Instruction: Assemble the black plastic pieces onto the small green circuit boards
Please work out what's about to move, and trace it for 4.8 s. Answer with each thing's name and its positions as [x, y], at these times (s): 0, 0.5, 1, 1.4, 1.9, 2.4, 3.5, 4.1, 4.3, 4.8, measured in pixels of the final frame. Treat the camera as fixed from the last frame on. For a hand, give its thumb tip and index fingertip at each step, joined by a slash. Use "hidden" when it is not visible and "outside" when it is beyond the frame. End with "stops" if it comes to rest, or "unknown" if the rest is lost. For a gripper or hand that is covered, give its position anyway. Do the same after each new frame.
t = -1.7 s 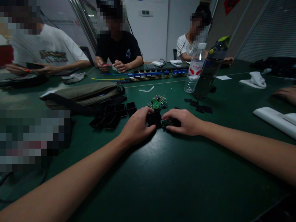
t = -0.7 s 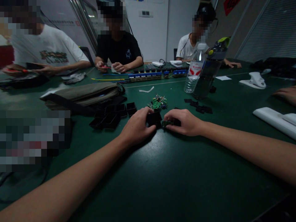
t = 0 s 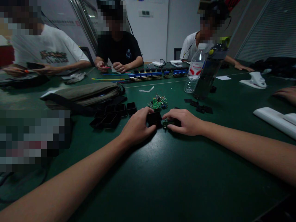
left hand: [154, 126]/[155, 116] [154, 125]/[154, 114] [155, 124]/[154, 115] [159, 122]/[155, 117] [159, 121]/[156, 116] [159, 119]/[157, 117] [160, 121]/[157, 118] stops

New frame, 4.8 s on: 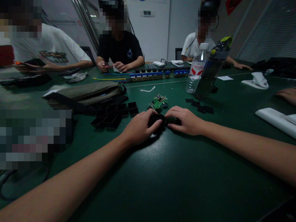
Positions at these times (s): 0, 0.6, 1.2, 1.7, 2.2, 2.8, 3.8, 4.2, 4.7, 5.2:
left hand: [161, 122]/[158, 118] [161, 122]/[158, 118] [160, 125]/[158, 117] [158, 127]/[158, 117] stops
right hand: [169, 126]/[164, 120] [170, 125]/[164, 120] [171, 123]/[164, 120] [170, 123]/[165, 120] [171, 123]/[165, 120] [172, 121]/[165, 119] [171, 120]/[171, 119] [172, 120]/[171, 120] [171, 122]/[171, 122] [172, 120]/[170, 119]

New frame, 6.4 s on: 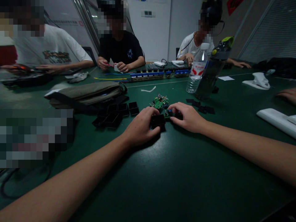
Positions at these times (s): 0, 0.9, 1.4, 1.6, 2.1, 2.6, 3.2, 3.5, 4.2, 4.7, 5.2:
right hand: [171, 118]/[168, 112] [170, 119]/[169, 121] [171, 119]/[166, 115] [172, 118]/[166, 111] [170, 117]/[166, 112] [173, 123]/[164, 111] [172, 122]/[168, 113] [171, 123]/[166, 114] stops

